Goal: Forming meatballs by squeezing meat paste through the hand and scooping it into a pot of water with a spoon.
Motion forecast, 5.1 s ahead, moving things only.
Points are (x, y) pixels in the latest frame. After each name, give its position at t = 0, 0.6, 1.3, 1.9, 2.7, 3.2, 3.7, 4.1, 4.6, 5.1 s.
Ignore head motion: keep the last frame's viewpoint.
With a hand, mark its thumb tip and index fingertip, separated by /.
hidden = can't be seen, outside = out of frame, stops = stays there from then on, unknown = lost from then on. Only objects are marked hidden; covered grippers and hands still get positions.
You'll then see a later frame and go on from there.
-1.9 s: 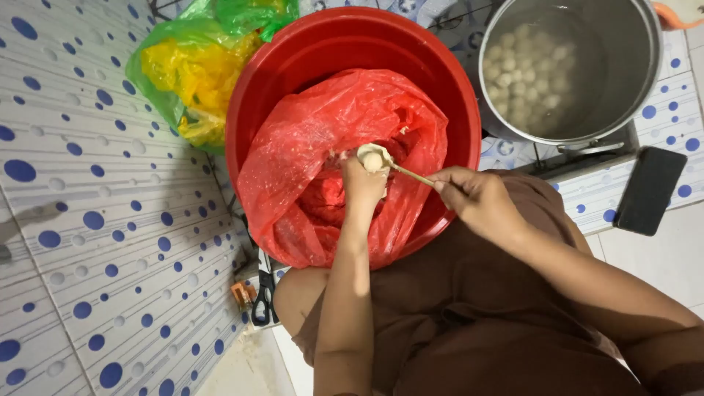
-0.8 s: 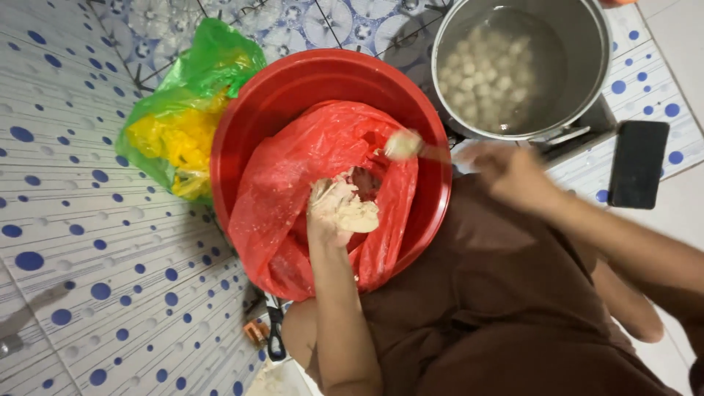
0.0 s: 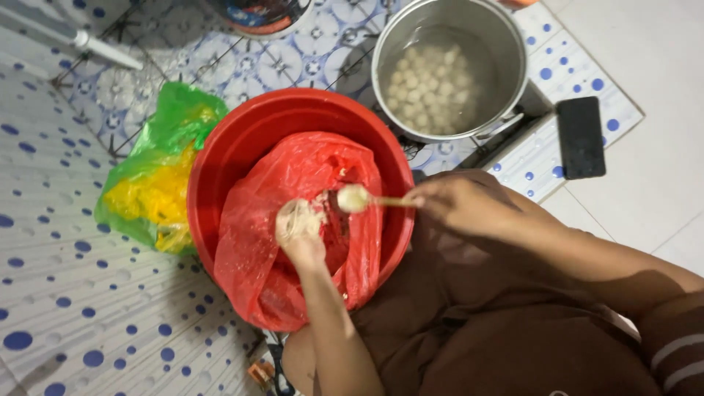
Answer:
gold metal spoon: (381, 200) (598, 116) (588, 119) (441, 189) (428, 187) (418, 188) (337, 212) (330, 221) (376, 177) (436, 103)
lump of pale meat paste: (299, 221) (313, 233) (313, 229) (321, 229) (316, 226) (325, 226) (327, 228) (328, 230) (329, 218) (328, 224)
small pale meatball: hidden hidden hidden hidden hidden (304, 222) (312, 220) (309, 223) (345, 174) hidden
left hand: (303, 208)/(295, 205) (294, 214)/(306, 218) (302, 217)/(308, 223) (325, 213)/(318, 217) (311, 213)/(316, 218) (332, 206)/(320, 213) (343, 208)/(323, 206) (343, 208)/(329, 212) (343, 209)/(335, 212) (334, 207)/(327, 218)
right hand: (416, 202)/(404, 198) (598, 140)/(583, 148) (589, 142)/(581, 153) (468, 210)/(466, 210) (456, 209)/(455, 209) (443, 209)/(441, 209) (377, 221)/(371, 216) (366, 229)/(356, 226) (412, 184)/(407, 184) (456, 117)/(457, 115)

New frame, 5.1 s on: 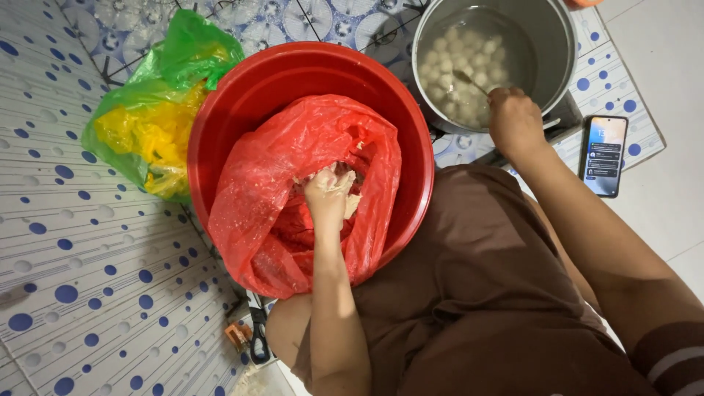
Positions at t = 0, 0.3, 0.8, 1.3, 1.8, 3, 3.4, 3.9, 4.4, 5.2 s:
gold metal spoon: (475, 85) (411, 144) (375, 190) (408, 161) (401, 150) (404, 145) (407, 148) (347, 175) (360, 189) (468, 80)
lump of pale meat paste: (340, 190) (332, 197) (330, 175) (328, 188) (330, 181) (332, 181) (335, 184) stops
small pale meatball: hidden hidden hidden hidden hidden hidden (324, 176) (328, 181) (338, 183) hidden
left hand: (349, 173)/(339, 184) (318, 171)/(317, 181) (358, 167)/(348, 162) (343, 168)/(333, 177) (344, 170)/(338, 168) (355, 167)/(345, 167) (346, 168)/(340, 178) (352, 173)/(340, 174) (351, 180)/(346, 174) (342, 174)/(336, 185)
right hand: (493, 104)/(494, 102) (448, 154)/(442, 147) (406, 193)/(400, 197) (435, 177)/(428, 175) (427, 168)/(420, 164) (429, 165)/(425, 162) (435, 169)/(429, 165) (389, 191)/(381, 187) (396, 196)/(390, 200) (487, 102)/(484, 99)

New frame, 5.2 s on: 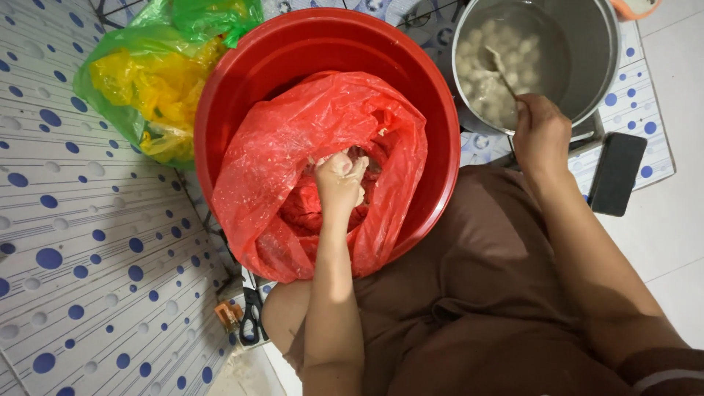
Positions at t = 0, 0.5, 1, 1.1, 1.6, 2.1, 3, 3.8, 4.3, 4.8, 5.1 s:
gold metal spoon: (504, 79) (394, 186) (424, 155) (425, 154) (421, 141) (420, 139) (421, 141) (383, 161) (383, 177) (496, 88) (498, 82)
lump of pale meat paste: (351, 175) (357, 168) (339, 165) (338, 167) (348, 166) (347, 169) (351, 169) (355, 174) (352, 174) (352, 165) (352, 166)
small pale meatball: hidden hidden hidden hidden hidden hidden (343, 164) (346, 166) (356, 168) (476, 70) hidden
left hand: (357, 160)/(350, 171) (368, 155)/(362, 147) (358, 154)/(350, 152) (361, 157)/(351, 160) (364, 155)/(358, 151) (355, 157)/(354, 161) (366, 158)/(361, 156) (377, 162)/(366, 162) (364, 170)/(362, 170) (361, 164)/(357, 169) (359, 162)/(355, 169)
right hand: (519, 105)/(516, 102) (428, 186)/(423, 193) (455, 175)/(447, 174) (456, 173)/(448, 169) (450, 165)/(442, 160) (449, 164)/(443, 160) (448, 164)/(443, 160) (418, 184)/(409, 176) (417, 192)/(408, 192) (515, 113)/(509, 112) (513, 102)/(510, 96)

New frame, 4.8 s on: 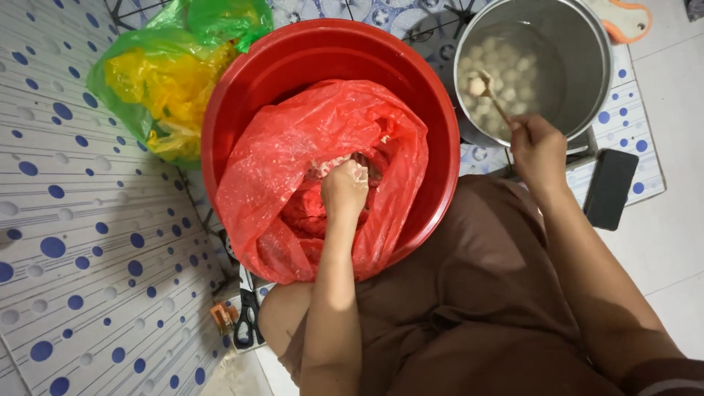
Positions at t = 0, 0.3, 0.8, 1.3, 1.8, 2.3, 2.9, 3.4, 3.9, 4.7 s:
gold metal spoon: (495, 103) (497, 97) (410, 209) (441, 274) (441, 295) (459, 238) (461, 230) (461, 231) (460, 232) (471, 237)
lump of pale meat paste: (354, 173) (354, 173) (352, 192) (355, 250) (365, 239) (392, 288) (431, 315) (416, 314) (420, 306) (409, 301)
left hand: (362, 171)/(359, 177) (361, 170)/(356, 176) (374, 182)/(357, 184) (338, 228)/(355, 229) (347, 220)/(354, 216) (413, 268)/(403, 276) (442, 304)/(444, 290) (438, 305)/(433, 290) (424, 283)/(420, 288) (443, 285)/(422, 285)
right hand: (513, 127)/(508, 126) (511, 117)/(508, 111) (444, 218)/(437, 214) (472, 282)/(456, 281) (487, 305)/(467, 297) (486, 257)/(477, 245) (488, 251)/(478, 238) (487, 252)/(478, 240) (487, 252)/(478, 240) (498, 262)/(486, 249)

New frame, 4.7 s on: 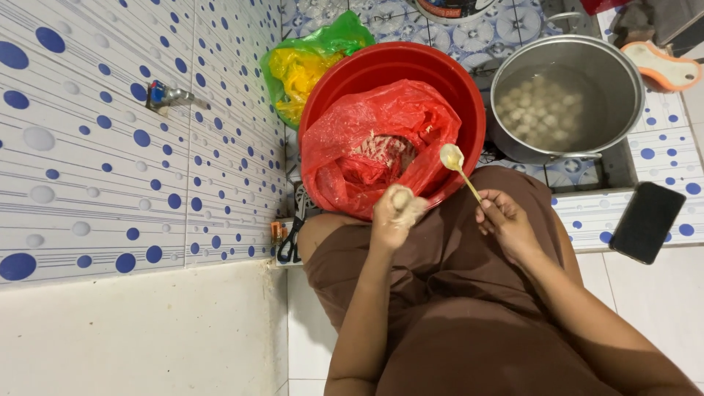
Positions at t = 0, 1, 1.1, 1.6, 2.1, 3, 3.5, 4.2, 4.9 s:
gold metal spoon: (465, 178) (427, 203) (430, 204) (545, 121) (583, 121) (471, 154) (422, 199) (409, 199) (406, 199)
lump of pale meat paste: (404, 207) (403, 206) (404, 207) (403, 201) (399, 197) (393, 190) (384, 200) (379, 187) (381, 189)
small pale meatball: (400, 198) (399, 195) (404, 195) (521, 112) hidden hidden hidden hidden hidden
left hand: (431, 200)/(416, 198) (423, 197)/(416, 196) (420, 199)/(415, 199) (412, 199)/(406, 201) (412, 196)/(403, 200) (388, 160)/(385, 181) (381, 169)/(378, 182) (354, 168)/(373, 167) (364, 170)/(376, 175)
right hand: (483, 201)/(477, 193) (456, 218)/(444, 213) (460, 217)/(451, 216) (572, 136)/(568, 136) (604, 134)/(603, 138) (495, 169)/(494, 172) (443, 217)/(435, 208) (447, 232)/(433, 222) (448, 221)/(431, 210)

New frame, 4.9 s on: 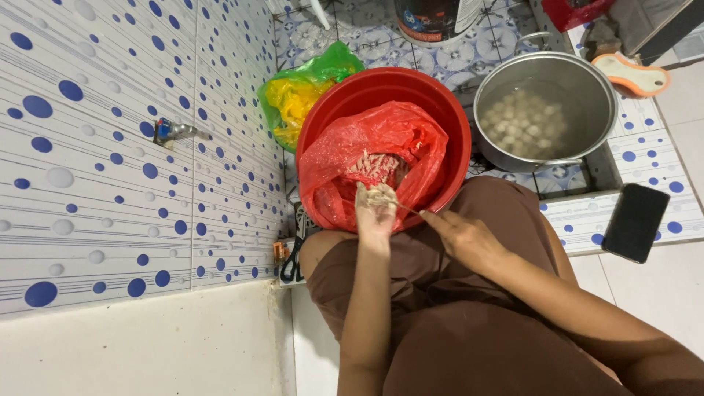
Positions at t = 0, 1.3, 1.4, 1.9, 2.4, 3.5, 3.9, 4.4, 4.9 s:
gold metal spoon: (401, 207) (452, 182) (452, 182) (449, 182) (451, 183) (445, 181) (427, 186) (415, 192) (457, 174)
lump of pale meat paste: (378, 200) (397, 207) (398, 206) (392, 202) (391, 200) (392, 202) (394, 201) (399, 205) (398, 198)
small pale meatball: hidden hidden hidden hidden hidden (383, 196) (388, 198) (390, 197) (436, 163)
left hand: (361, 183)/(372, 187) (419, 204)/(409, 202) (422, 200)/(409, 208) (413, 196)/(404, 193) (405, 191)/(404, 196) (417, 193)/(404, 204) (419, 193)/(405, 185) (414, 197)/(407, 200) (404, 196)/(398, 193)
right hand: (443, 225)/(426, 216) (477, 200)/(471, 191) (477, 200)/(471, 190) (476, 200)/(469, 192) (476, 200)/(470, 192) (472, 200)/(465, 189) (459, 209)/(446, 198) (442, 211)/(429, 202) (486, 187)/(482, 186)

